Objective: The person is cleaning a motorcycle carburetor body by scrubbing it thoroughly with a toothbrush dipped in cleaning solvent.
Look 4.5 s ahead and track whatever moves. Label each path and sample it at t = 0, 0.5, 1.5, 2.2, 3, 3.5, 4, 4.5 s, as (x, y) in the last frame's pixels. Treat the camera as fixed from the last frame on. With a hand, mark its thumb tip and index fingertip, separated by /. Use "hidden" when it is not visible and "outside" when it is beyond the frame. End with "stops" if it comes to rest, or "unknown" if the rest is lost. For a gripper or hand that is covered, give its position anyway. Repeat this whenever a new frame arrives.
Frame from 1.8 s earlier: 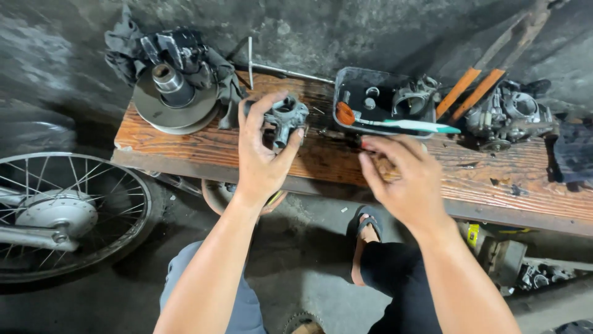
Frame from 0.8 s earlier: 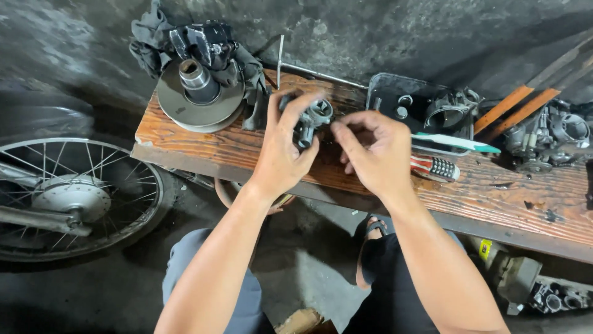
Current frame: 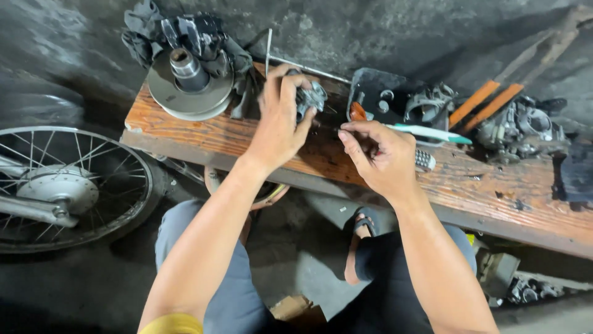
silver carburetor body: (309, 97) (306, 96) (301, 87) stops
small metal screw: (338, 130) (346, 130) (359, 113) (345, 116) (335, 129) (366, 113) (372, 110) hidden
left hand: (313, 112)/(307, 90) (323, 108)/(304, 61) (334, 119)/(333, 111) (340, 120)/(342, 114) (335, 140)/(337, 123) (330, 121)/(325, 122) (331, 138)/(333, 115) (315, 118)/(291, 59)
right hand: (342, 131)/(342, 129) (353, 133)/(354, 129) (366, 118)/(359, 114) (352, 115)/(350, 110) (338, 129)/(335, 138) (370, 118)/(364, 113) (378, 112)/(373, 108) (399, 101)/(398, 96)

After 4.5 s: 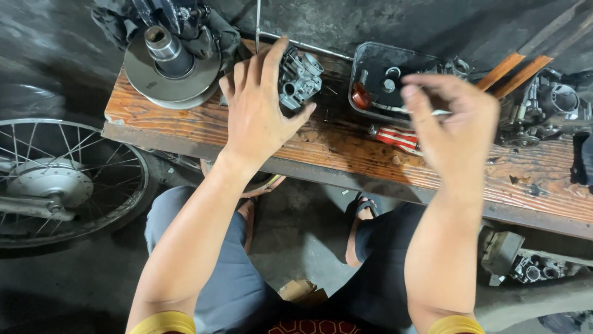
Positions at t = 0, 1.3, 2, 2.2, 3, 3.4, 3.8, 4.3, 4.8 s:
silver carburetor body: (296, 76) (353, 62) (391, 63) (391, 58) (408, 71) (416, 65) (412, 60) (392, 59) (390, 61)
green and white toothbrush: (404, 110) (447, 100) (454, 110) (496, 99) (481, 90) (468, 83) (464, 93) (465, 96) (462, 98)
left hand: (312, 106)/(283, 40) (353, 79)/(349, 31) (414, 94)/(393, 43) (415, 86)/(394, 28) (429, 96)/(416, 43) (438, 90)/(422, 41) (438, 82)/(420, 28) (425, 80)/(396, 27) (423, 82)/(388, 29)
right hand: (406, 87)/(405, 81) (493, 87)/(468, 99) (460, 98)/(454, 107) (521, 96)/(514, 107) (520, 103)/(497, 101) (492, 112)/(487, 98) (496, 108)/(481, 105) (495, 112)/(482, 112) (489, 112)/(480, 114)

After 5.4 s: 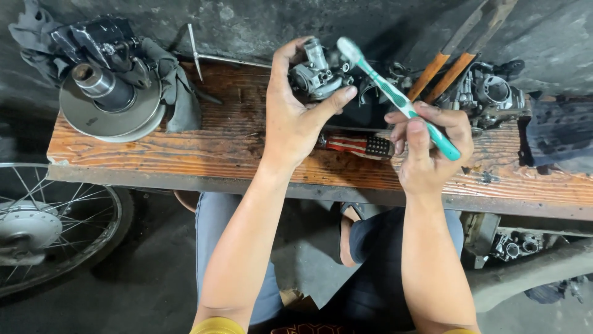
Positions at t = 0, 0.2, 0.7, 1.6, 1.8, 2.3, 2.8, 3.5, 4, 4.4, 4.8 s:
silver carburetor body: (322, 71) (321, 68) (315, 64) (323, 68) (328, 75) (341, 86) (337, 81) (320, 71) (327, 68) (330, 71) (324, 68)
green and white toothbrush: (398, 98) (405, 111) (417, 121) (407, 109) (412, 112) (385, 124) (406, 121) (414, 124) (424, 108) (422, 105) (415, 101)
left hand: (351, 91)/(311, 43) (348, 91)/(315, 32) (339, 90)/(305, 35) (349, 95)/(315, 36) (352, 102)/(327, 38) (360, 118)/(346, 55) (354, 112)/(339, 53) (344, 95)/(314, 38) (341, 93)/(311, 40) (334, 83)/(321, 51) (323, 71)/(319, 55)
right hand: (416, 123)/(420, 117) (439, 118)/(426, 120) (435, 109)/(426, 118) (436, 111)/(427, 120) (440, 112)/(439, 126) (408, 128)/(405, 127) (431, 126)/(428, 123) (424, 110)/(423, 121) (453, 110)/(446, 122) (455, 112)/(449, 117) (446, 116)/(443, 116)

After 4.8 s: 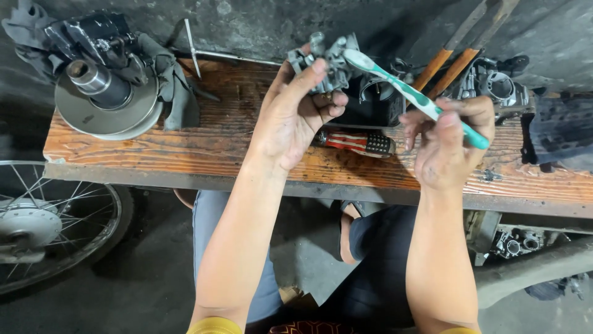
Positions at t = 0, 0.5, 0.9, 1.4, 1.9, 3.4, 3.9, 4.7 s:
silver carburetor body: (323, 64) (325, 61) (325, 67) (330, 74) (333, 76) (334, 83) (322, 72) (327, 64)
green and white toothbrush: (416, 97) (431, 80) (395, 122) (410, 107) (410, 96) (393, 101) (431, 101) (406, 118)
left hand: (323, 67)/(319, 51) (320, 71)/(311, 42) (347, 97)/(321, 33) (354, 99)/(338, 49) (354, 96)/(318, 30) (356, 106)/(330, 57) (349, 96)/(311, 43) (334, 83)/(306, 26)
right hand: (448, 113)/(445, 113) (462, 109)/(455, 105) (402, 111)/(405, 124) (440, 113)/(432, 116) (437, 113)/(434, 110) (420, 122)/(420, 115) (470, 107)/(455, 116) (417, 105)/(414, 119)

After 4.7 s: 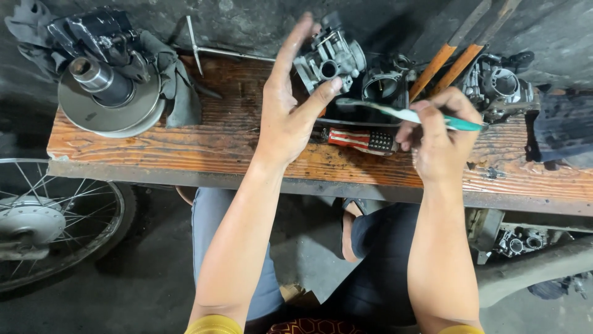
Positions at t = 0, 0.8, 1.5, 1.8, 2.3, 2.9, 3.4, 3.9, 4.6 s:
silver carburetor body: (330, 59) (338, 68) (336, 68) (329, 58) (341, 72) (346, 77) (337, 70) (328, 64) (335, 69)
green and white toothbrush: (410, 115) (387, 123) (420, 96) (436, 113) (446, 100) (425, 100) (410, 98) (414, 106) (415, 105)
left hand: (337, 79)/(309, 21) (354, 92)/(312, 38) (347, 92)/(317, 36) (336, 84)/(303, 16) (329, 92)/(322, 25) (332, 93)/(330, 30) (326, 90)/(322, 32) (319, 84)/(308, 26) (319, 89)/(318, 28)
right hand: (420, 101)/(417, 115) (413, 138)/(414, 142) (446, 115)/(444, 120) (452, 100)/(451, 116) (483, 99)/(468, 109) (455, 105)/(451, 111) (435, 110)/(434, 111) (440, 110)/(437, 116) (443, 110)/(440, 117)

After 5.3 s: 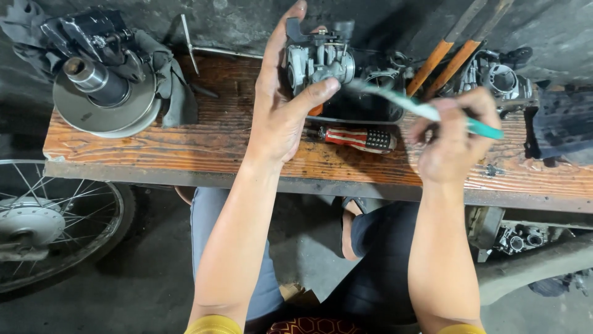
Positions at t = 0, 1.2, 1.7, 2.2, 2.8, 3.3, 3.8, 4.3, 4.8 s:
silver carburetor body: (320, 61) (343, 80) (327, 64) (337, 70) (338, 68) (341, 75) (321, 71) (331, 75) (338, 75)
green and white toothbrush: (424, 110) (404, 90) (410, 115) (401, 104) (401, 111) (405, 96) (414, 117) (413, 106) (397, 106)
left hand: (334, 82)/(302, 13) (366, 105)/(348, 58) (351, 90)/(314, 39) (359, 96)/(331, 42) (358, 95)/(325, 28) (356, 97)/(332, 43) (347, 90)/(315, 38) (351, 99)/(326, 52) (355, 98)/(331, 49)
right hand: (448, 99)/(439, 116) (425, 104)/(427, 115) (418, 99)/(415, 116) (426, 115)/(427, 113) (434, 117)/(427, 123) (439, 112)/(434, 112) (420, 101)/(425, 118) (442, 112)/(440, 119) (423, 117)/(425, 121)

